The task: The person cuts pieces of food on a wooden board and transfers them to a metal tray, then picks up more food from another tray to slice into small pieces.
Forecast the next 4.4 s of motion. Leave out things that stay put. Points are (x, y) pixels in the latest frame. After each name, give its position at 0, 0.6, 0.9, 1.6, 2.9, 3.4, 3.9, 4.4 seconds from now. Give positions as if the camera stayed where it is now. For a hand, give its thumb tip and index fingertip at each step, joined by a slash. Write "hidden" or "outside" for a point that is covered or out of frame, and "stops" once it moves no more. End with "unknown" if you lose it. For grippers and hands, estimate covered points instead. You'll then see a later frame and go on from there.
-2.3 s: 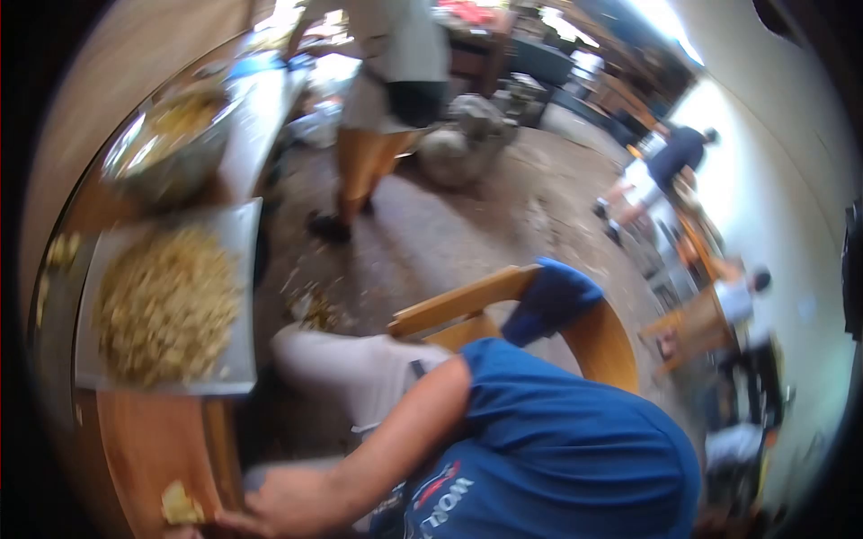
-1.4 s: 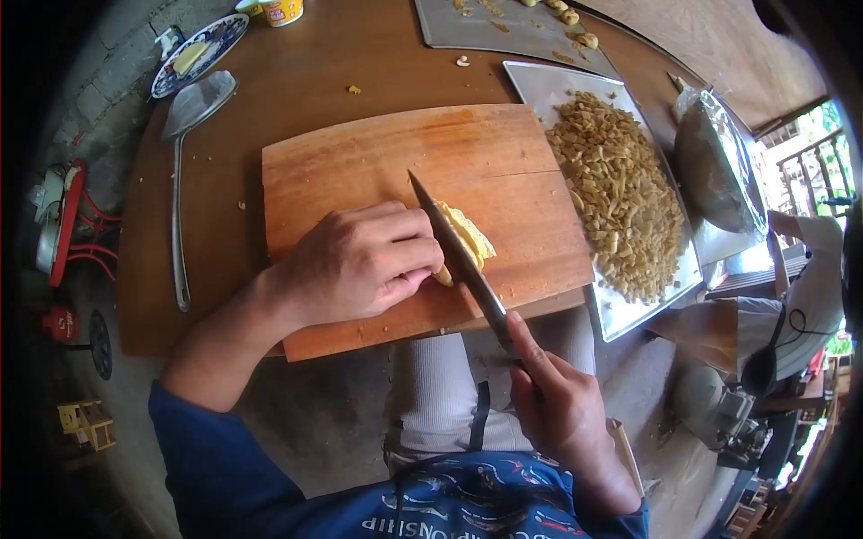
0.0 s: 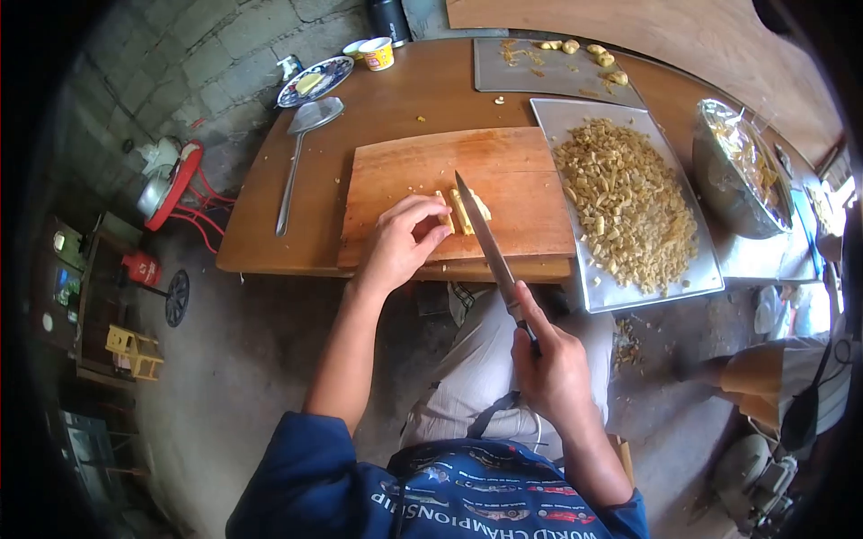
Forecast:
kitchen knife with black handle: (496, 261) (467, 263) (456, 245) (472, 253) (483, 233) (513, 229) (503, 248) (474, 252)
bunch of yellow ginger slices: (464, 210) (461, 208) (458, 207) (463, 212) (435, 188) (452, 192) (447, 201) (452, 204)
left hand: (448, 229)/(445, 213) (439, 226)/(437, 218) (435, 224)/(435, 217) (433, 219)/(430, 210) (440, 187)/(435, 175) (450, 168)/(446, 160) (443, 191)/(439, 187) (431, 203)/(429, 205)
right hand: (519, 340)/(523, 281) (501, 343)/(495, 283) (492, 326)/(482, 270) (503, 325)/(500, 269) (513, 300)/(514, 253) (540, 303)/(545, 259) (533, 323)/(533, 267) (510, 327)/(503, 275)

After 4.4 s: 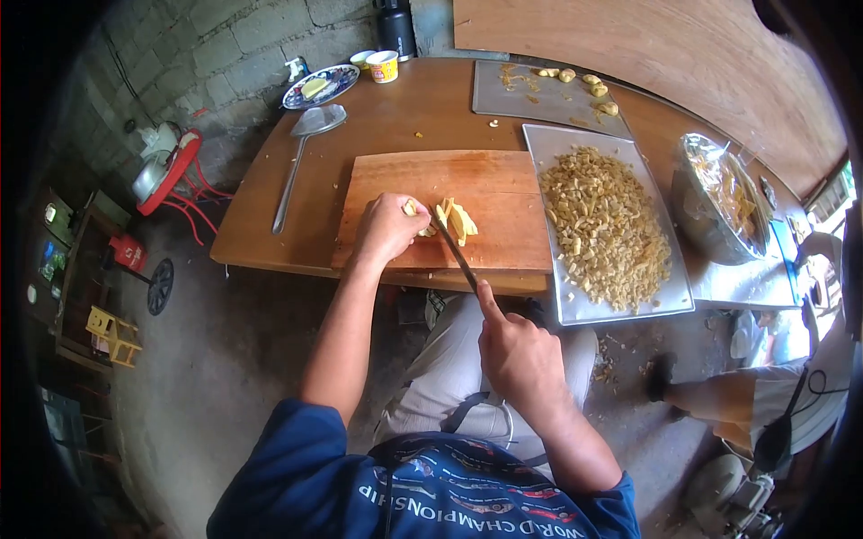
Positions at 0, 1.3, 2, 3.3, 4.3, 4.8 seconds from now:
kitchen knife with black handle: (462, 264) (455, 253) (440, 243) (444, 228) (461, 259) (451, 258)
left hand: (425, 217)/(422, 219) (418, 234)/(411, 211) (424, 237)/(418, 219) (424, 230)/(420, 225) (410, 230)/(402, 217) (425, 248)/(419, 234)
right hand: (491, 333)/(487, 287) (480, 313)/(481, 267) (460, 307)/(460, 258) (463, 286)/(462, 247) (481, 308)/(479, 269) (473, 319)/(474, 274)

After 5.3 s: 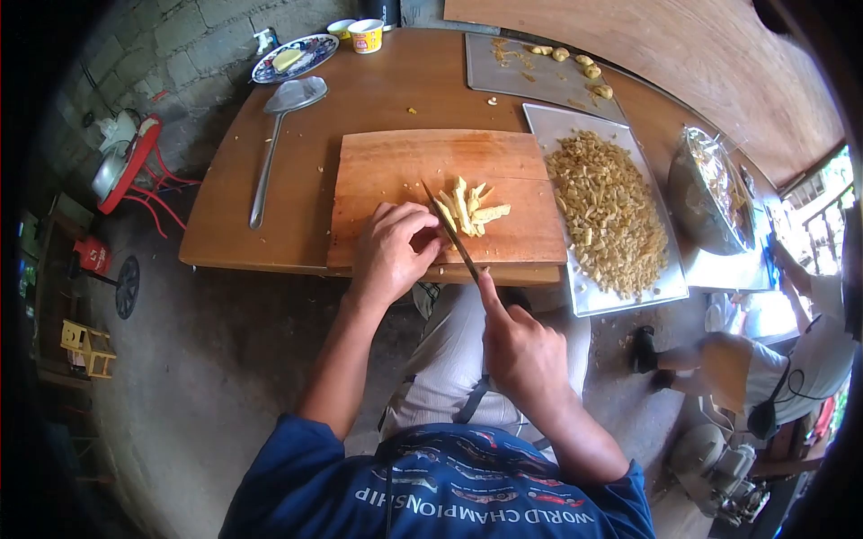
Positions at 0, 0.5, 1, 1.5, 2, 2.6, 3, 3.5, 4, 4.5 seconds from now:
kitchen knife with black handle: (461, 249) (457, 236) (443, 225) (519, 230) (566, 264) (589, 273) (596, 280) (555, 276) (467, 270) (438, 272)
left hand: (437, 240)/(432, 223) (434, 238)/(431, 229) (432, 238)/(431, 229) (441, 232)/(459, 221) (467, 212)/(462, 199) (467, 202)/(456, 199) (467, 204)/(467, 195) (417, 231)/(432, 229) (391, 242)/(400, 229) (401, 246)/(394, 231)
right hand: (493, 331)/(487, 276) (484, 298)/(480, 249) (471, 297)/(465, 247) (537, 300)/(541, 251) (574, 328)/(582, 287) (595, 337)/(605, 300) (602, 341)/(612, 304) (570, 343)/(577, 301) (501, 335)/(495, 289) (479, 342)/(469, 292)

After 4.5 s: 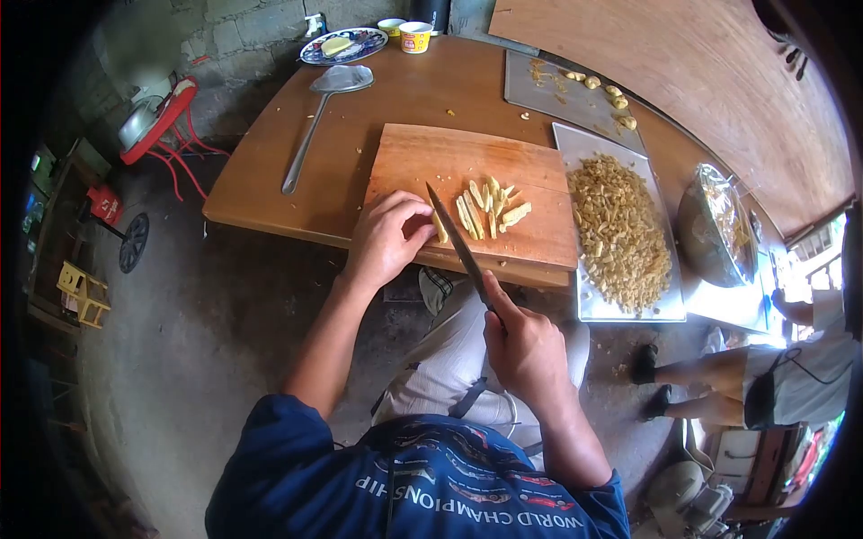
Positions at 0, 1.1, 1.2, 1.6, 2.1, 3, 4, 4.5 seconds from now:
kitchen knife with black handle: (464, 252) (500, 216) (522, 216) (586, 244) (515, 262) (466, 246) (522, 225) (607, 284)
bunch of yellow ginger slices: (485, 212) (491, 211) (491, 213) (520, 215) (487, 208) stops
left hand: (431, 227)/(426, 212) (462, 207)/(463, 202) (462, 201)/(466, 197) (515, 218)/(517, 210) (413, 202)/(424, 197) (435, 225)/(429, 215) (457, 205)/(462, 197) (490, 183)/(503, 181)
right hand: (492, 323)/(489, 274) (517, 278)/(521, 236) (535, 277)/(541, 236) (588, 302)/(598, 265) (539, 323)/(540, 282) (498, 315)/(492, 267) (537, 291)/(543, 246) (603, 344)/(616, 308)

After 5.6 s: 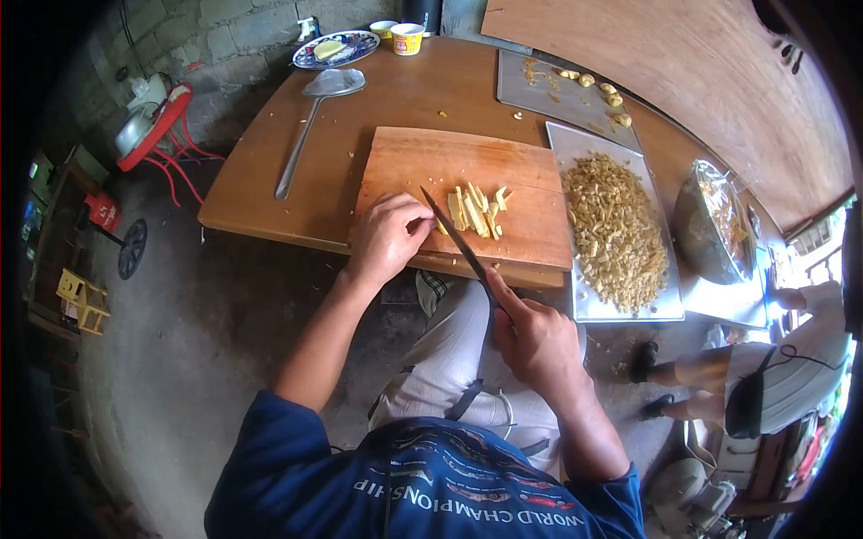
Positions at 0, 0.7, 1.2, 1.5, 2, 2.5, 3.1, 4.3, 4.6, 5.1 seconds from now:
kitchen knife with black handle: (469, 256) (463, 238) (558, 255) (603, 292) (544, 272) (551, 233) (542, 237) (513, 264) (513, 262) (512, 252)
bunch of yellow ginger slices: (473, 212) (474, 212) (481, 214) (478, 211) (457, 199) (448, 212) (447, 211) (451, 214) stops
left hand: (432, 220)/(428, 215) (431, 217)/(430, 212) (446, 210)/(494, 199) (452, 220)/(493, 216) (452, 227)/(451, 196) (472, 183)/(465, 166) (456, 176)/(454, 173) (443, 199)/(442, 192) (452, 194)/(449, 190) (452, 195)/(451, 192)
right hand: (504, 318)/(494, 269) (497, 294)/(487, 253) (570, 323)/(577, 284) (603, 362)/(617, 325) (559, 334)/(563, 295) (566, 287)/(567, 249) (561, 300)/(565, 261) (536, 323)/(535, 283) (537, 323)/(532, 280) (545, 306)/(531, 270)

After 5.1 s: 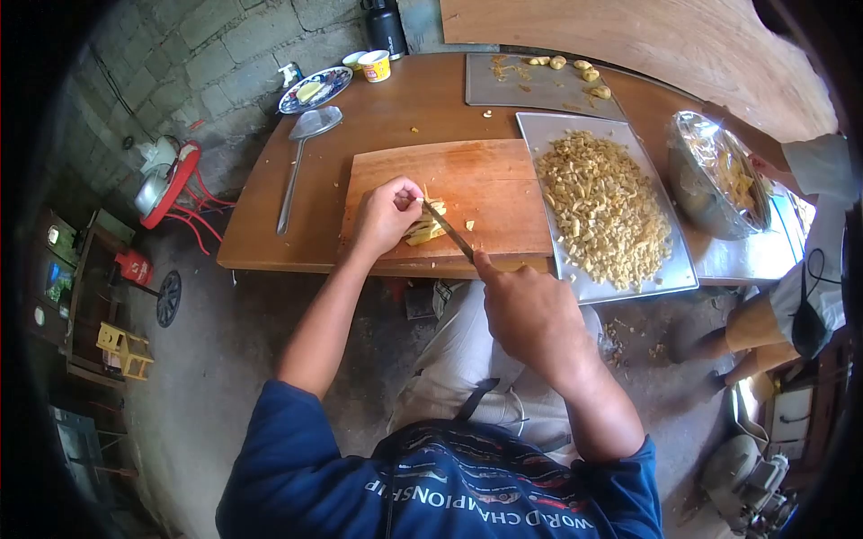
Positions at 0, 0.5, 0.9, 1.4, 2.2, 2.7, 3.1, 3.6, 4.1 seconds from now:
kitchen knife with black handle: (462, 244) (475, 246) (475, 252) (473, 252) (478, 254) (465, 251) (476, 254) (481, 254) (498, 252)
left hand: (419, 203)/(417, 200) (413, 203)/(412, 200) (400, 200)/(397, 198) (397, 204)/(401, 200) (433, 183)/(426, 185) (417, 181)/(414, 182) (417, 192)/(421, 187) (431, 232)/(433, 213) (434, 232)/(436, 204)
right hand: (503, 291)/(490, 258) (513, 281)/(500, 254) (509, 293)/(501, 261) (507, 296)/(499, 261) (511, 301)/(504, 266) (504, 305)/(495, 267) (509, 305)/(505, 269) (508, 305)/(506, 272) (523, 305)/(522, 269)

